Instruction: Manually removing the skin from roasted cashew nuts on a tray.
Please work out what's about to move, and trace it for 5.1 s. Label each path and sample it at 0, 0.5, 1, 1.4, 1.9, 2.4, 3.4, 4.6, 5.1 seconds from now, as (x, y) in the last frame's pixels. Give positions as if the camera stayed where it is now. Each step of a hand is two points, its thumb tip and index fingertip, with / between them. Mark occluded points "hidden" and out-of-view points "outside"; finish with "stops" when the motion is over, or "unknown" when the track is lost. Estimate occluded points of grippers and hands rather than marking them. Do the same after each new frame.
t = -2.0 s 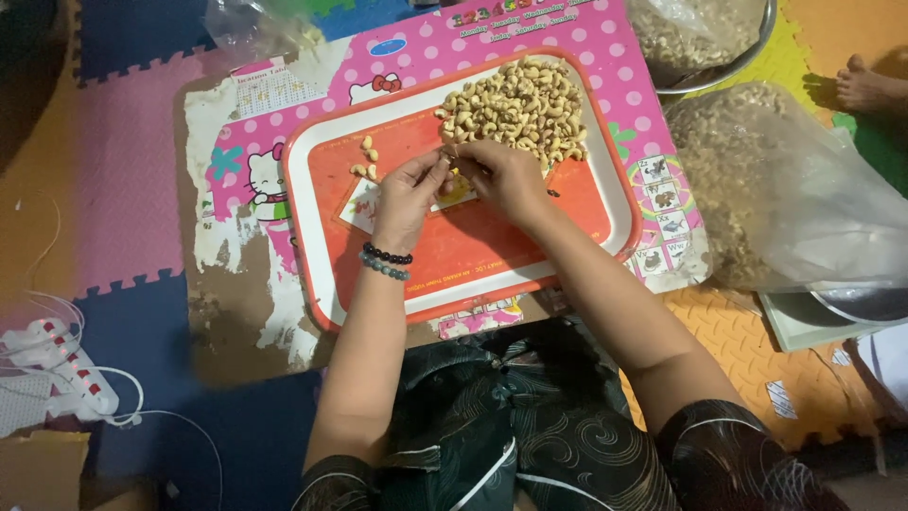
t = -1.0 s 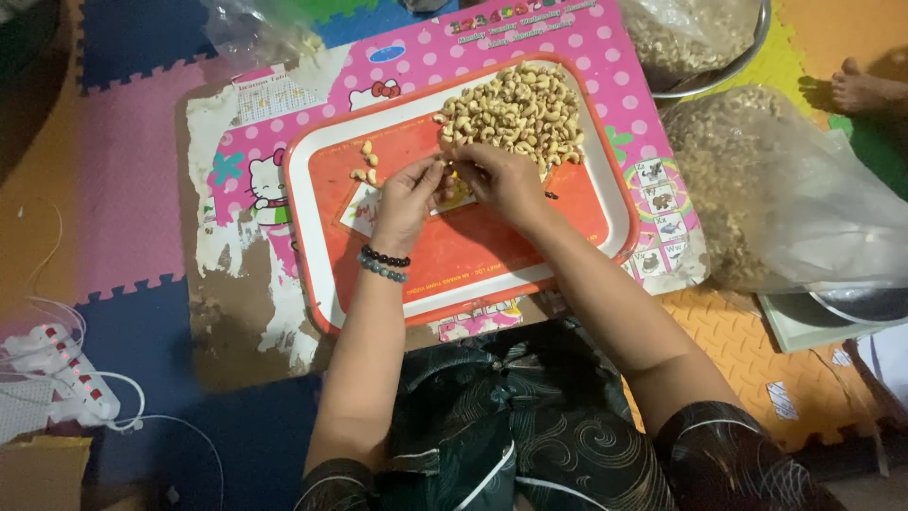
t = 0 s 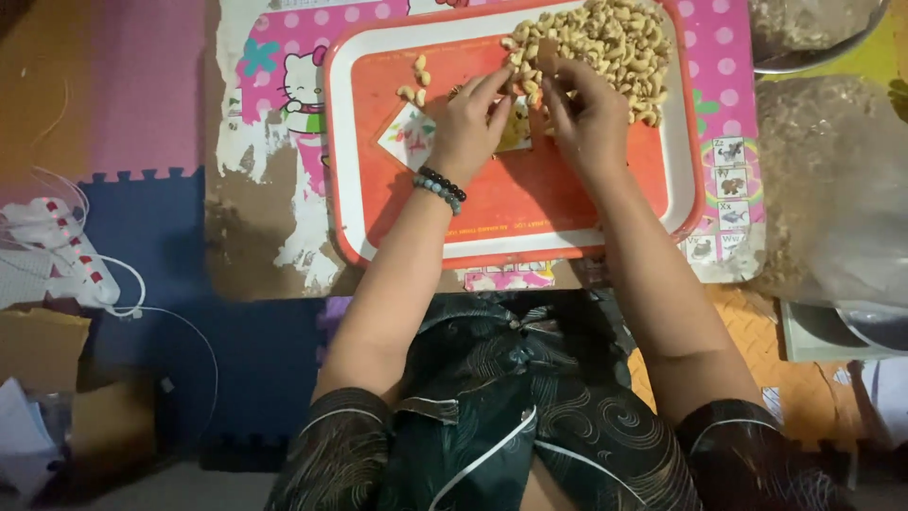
small peeling knife: hidden hidden hidden (623, 158) (626, 155) (628, 153) (622, 142) (527, 97) (528, 99)
cashew nut: (500, 82) (495, 70) (515, 82) (515, 85) (517, 83) (522, 88) (392, 96) stops
left hand: (505, 100)/(510, 65) (493, 90)/(490, 57) (508, 91)/(503, 73) (508, 96)/(503, 81) (511, 92)/(507, 85) (513, 101)/(507, 97) (503, 114)/(508, 93) (497, 98)/(497, 77) (504, 101)/(504, 79)
right hand: (548, 85)/(546, 66) (563, 84)/(564, 57) (534, 97)/(531, 73) (529, 102)/(527, 80) (536, 95)/(534, 73) (537, 102)/(524, 88) (539, 108)/(526, 69) (525, 106)/(521, 81) (523, 107)/(520, 80)

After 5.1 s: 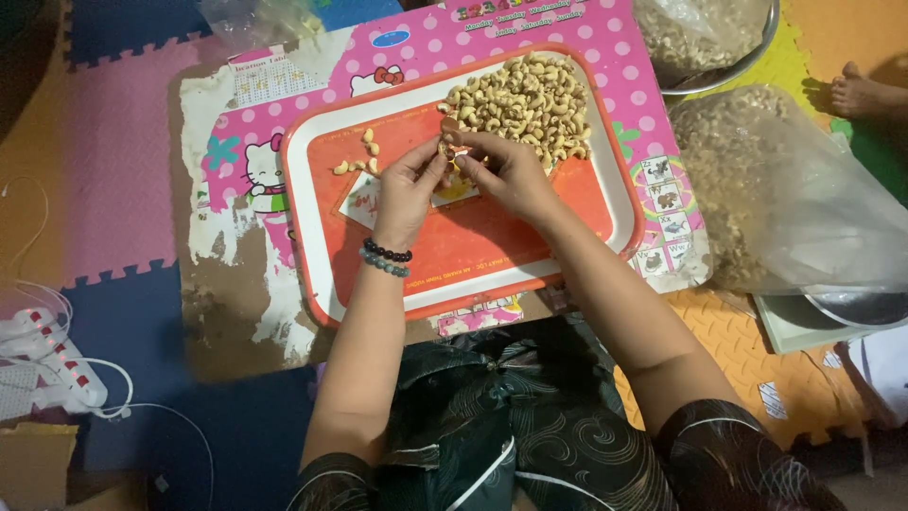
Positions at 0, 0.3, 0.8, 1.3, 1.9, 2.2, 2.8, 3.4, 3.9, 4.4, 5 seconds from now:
small peeling knife: (461, 152) (460, 153) (460, 153) (553, 189) (552, 192) (555, 182) (554, 183) (553, 184) (568, 184) (581, 184) hidden
cashew nut: (443, 148) (443, 152) (443, 151) (447, 154) (446, 151) (445, 150) (443, 148) (445, 149) (444, 153) (411, 157) (375, 162)
left hand: (443, 156)/(441, 137) (442, 158)/(441, 139) (441, 155)/(442, 140) (443, 157)/(445, 148) (442, 158)/(444, 151) (440, 158)/(445, 150) (441, 155)/(446, 148) (442, 155)/(448, 154) (447, 162)/(436, 145) (415, 158)/(404, 133) (456, 175)/(454, 142)
right hand: (459, 159)/(452, 137) (459, 162)/(450, 142) (459, 162)/(450, 145) (460, 158)/(455, 145) (459, 161)/(456, 147) (465, 156)/(455, 152) (466, 148)/(458, 133) (464, 153)/(453, 153) (461, 154)/(452, 140) (493, 159)/(490, 114) (467, 154)/(476, 93)

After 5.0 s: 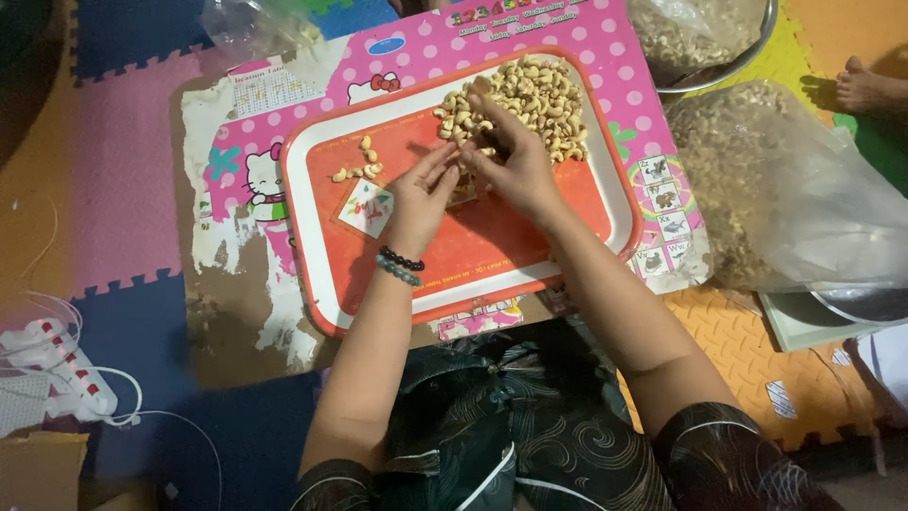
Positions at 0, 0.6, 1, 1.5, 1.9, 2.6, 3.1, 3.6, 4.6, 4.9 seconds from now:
cashew nut: (460, 150) (440, 148) (441, 150) (446, 152) (445, 151) (445, 153) (440, 153) (434, 150) (442, 156) (440, 155)
left hand: (455, 177)/(452, 144) (437, 159)/(436, 143) (441, 160)/(438, 145) (444, 162)/(442, 151) (446, 159)/(439, 146) (445, 161)/(443, 153) (440, 160)/(436, 142) (431, 153)/(431, 144) (433, 153)/(444, 152) (432, 156)/(443, 154)
right hand: (464, 156)/(471, 95) (461, 149)/(457, 124) (454, 157)/(447, 138) (462, 155)/(449, 149) (463, 156)/(450, 140) (459, 153)/(451, 146) (456, 154)/(453, 143) (455, 158)/(447, 144) (450, 154)/(448, 135) (456, 162)/(449, 154)

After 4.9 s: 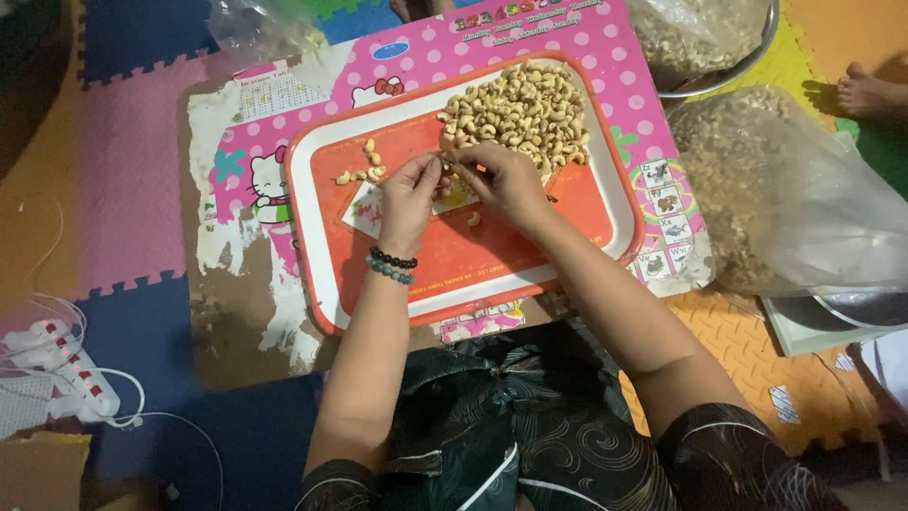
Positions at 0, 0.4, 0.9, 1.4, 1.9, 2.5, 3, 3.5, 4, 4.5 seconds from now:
small peeling knife: (550, 199) (552, 198) (553, 196) (551, 202) hidden hidden (553, 199) (553, 196) (573, 195) (566, 195)
cashew nut: (443, 160) (445, 159) (443, 163) (444, 161) (444, 160) (439, 160) (442, 155) (443, 156) (390, 159) (379, 136)
left hand: (435, 161)/(446, 159) (442, 166)/(441, 152) (443, 168)/(447, 161) (446, 168)/(442, 155) (444, 166)/(444, 153) (429, 161)/(442, 146) (439, 167)/(435, 151) (443, 165)/(434, 152) (396, 158)/(378, 134) (470, 214)/(470, 201)
right hand: (459, 167)/(451, 158) (457, 161)/(452, 156) (462, 168)/(451, 161) (459, 169)/(450, 155) (457, 161)/(453, 147) (483, 138)/(480, 126) (458, 166)/(452, 149) (461, 163)/(454, 150) (496, 129)/(491, 116) (486, 142)/(485, 116)

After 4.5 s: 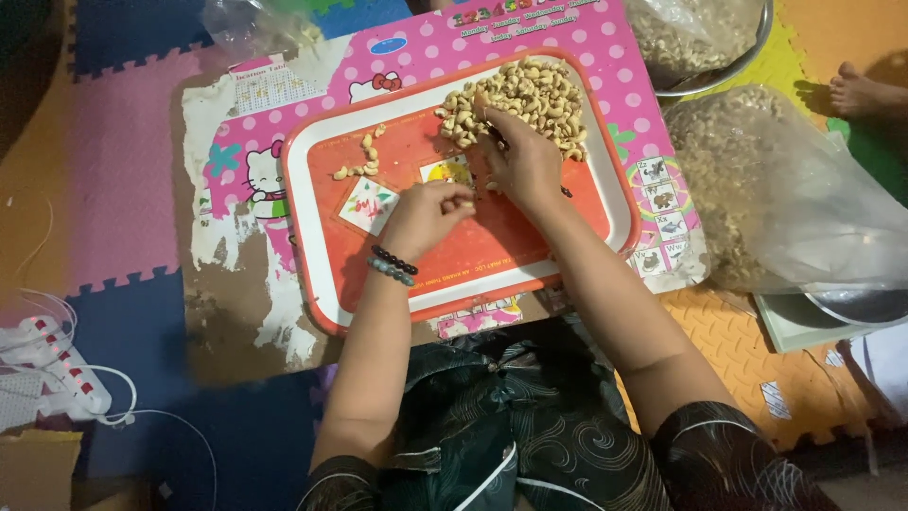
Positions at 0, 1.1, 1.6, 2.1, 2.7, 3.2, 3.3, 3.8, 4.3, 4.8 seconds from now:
cashew nut: (467, 206) (439, 155) stops
left hand: (469, 210)/(469, 197) (433, 159)/(435, 148) (435, 158)/(432, 150) (442, 158)/(438, 154) (445, 161)/(438, 145) (446, 162)/(445, 153) (449, 161)/(443, 149) (446, 163)/(441, 147) (447, 166)/(441, 145) (437, 163)/(439, 147)
right hand: (486, 137)/(486, 110) (458, 158)/(449, 145) (459, 165)/(449, 151) (461, 154)/(452, 139) (459, 160)/(451, 138) (468, 162)/(452, 154) (468, 156)/(453, 144) (467, 157)/(461, 141) (470, 155)/(463, 141) (469, 148)/(465, 123)

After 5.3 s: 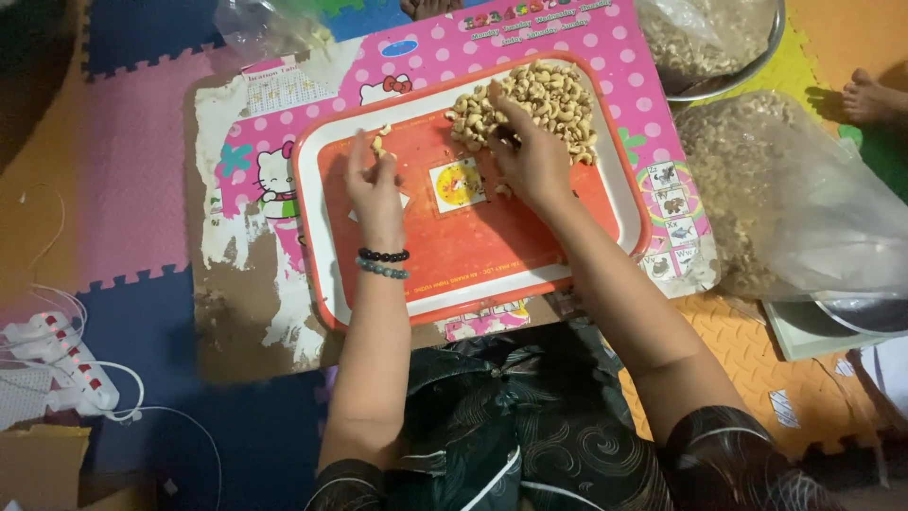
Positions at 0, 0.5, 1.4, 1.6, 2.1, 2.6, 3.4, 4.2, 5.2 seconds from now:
left hand: (389, 159)/(361, 131) (437, 163)/(452, 129) (457, 153)/(463, 141) (460, 154)/(467, 152) (467, 157)/(464, 151) (460, 157)/(460, 143) (463, 155)/(468, 151) (458, 157)/(458, 145) (458, 155)/(464, 143)
right hand: (496, 147)/(494, 99) (481, 140)/(476, 112) (479, 146)/(491, 82) (479, 155)/(484, 99) (477, 149)/(498, 90) (476, 161)/(490, 92) (468, 159)/(485, 91) (474, 161)/(481, 106) (473, 152)/(491, 83)

